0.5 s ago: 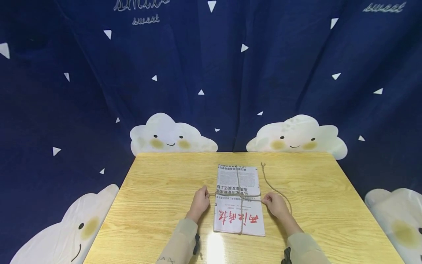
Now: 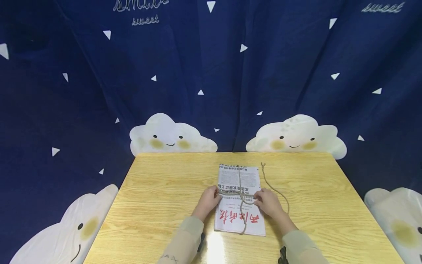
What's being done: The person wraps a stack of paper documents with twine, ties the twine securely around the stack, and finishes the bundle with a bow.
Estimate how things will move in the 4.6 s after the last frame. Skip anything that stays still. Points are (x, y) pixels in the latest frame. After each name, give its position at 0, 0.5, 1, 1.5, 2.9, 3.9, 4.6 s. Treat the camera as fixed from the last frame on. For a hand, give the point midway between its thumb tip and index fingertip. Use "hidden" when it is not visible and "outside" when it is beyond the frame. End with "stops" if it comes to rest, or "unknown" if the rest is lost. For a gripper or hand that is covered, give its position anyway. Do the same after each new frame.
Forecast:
right hand: (256, 201) (254, 201) (260, 199) (261, 198) (278, 192) (281, 180) (253, 178)

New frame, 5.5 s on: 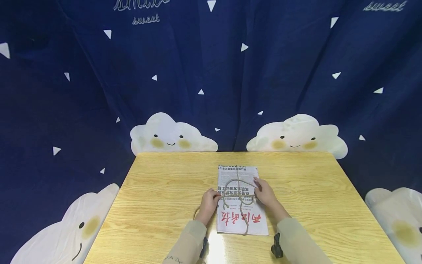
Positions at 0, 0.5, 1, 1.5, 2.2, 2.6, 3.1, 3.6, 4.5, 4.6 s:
left hand: (223, 196) (221, 196) (208, 200) (200, 219) (201, 220) (207, 194) (225, 186) (233, 184) (222, 192) (223, 195)
right hand: (257, 183) (267, 199) (268, 194) (267, 195) (267, 196) (267, 194) (267, 190) (262, 193) (259, 185) (258, 183)

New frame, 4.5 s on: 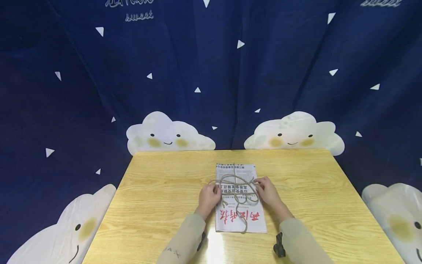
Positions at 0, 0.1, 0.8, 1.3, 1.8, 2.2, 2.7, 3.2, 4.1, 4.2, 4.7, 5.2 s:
left hand: (220, 191) (221, 194) (222, 200) (216, 195) (203, 190) (192, 189) (184, 193) (185, 193) (224, 197) (224, 197) (212, 191) (199, 189)
right hand: (257, 184) (256, 182) (253, 188) (261, 186) (276, 182) (288, 182) (296, 192) (294, 196) (255, 199) (256, 199) (265, 192) (275, 192)

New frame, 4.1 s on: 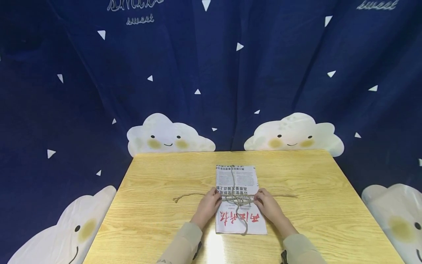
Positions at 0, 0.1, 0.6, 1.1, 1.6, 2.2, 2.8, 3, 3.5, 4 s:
left hand: (224, 198) (224, 198) (212, 192) (199, 190) (193, 192) (190, 194) (204, 194) (218, 196) (223, 198) (219, 192)
right hand: (255, 200) (256, 200) (265, 193) (275, 194) (281, 198) (286, 201) (270, 196) (255, 200) (252, 204) (259, 195)

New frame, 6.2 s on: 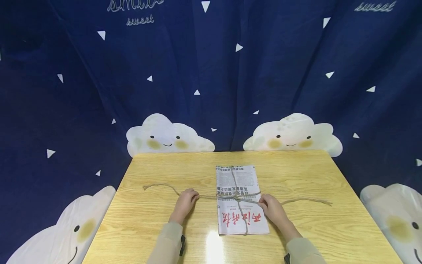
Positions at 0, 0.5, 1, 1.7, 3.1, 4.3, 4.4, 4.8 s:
left hand: (202, 197) (211, 183) (220, 179) (229, 181) (234, 190) (235, 192) stops
right hand: (261, 204) (261, 203) (261, 204) (261, 204) (261, 203) (282, 199) (282, 197) (270, 182)

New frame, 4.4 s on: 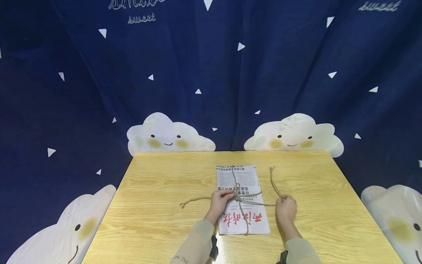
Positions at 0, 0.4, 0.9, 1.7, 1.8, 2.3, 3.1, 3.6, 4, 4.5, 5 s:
right hand: (283, 197) (271, 182) (248, 192) (260, 207) (260, 209) (254, 193) (251, 190) (248, 196) (244, 191) (243, 191) (247, 190)

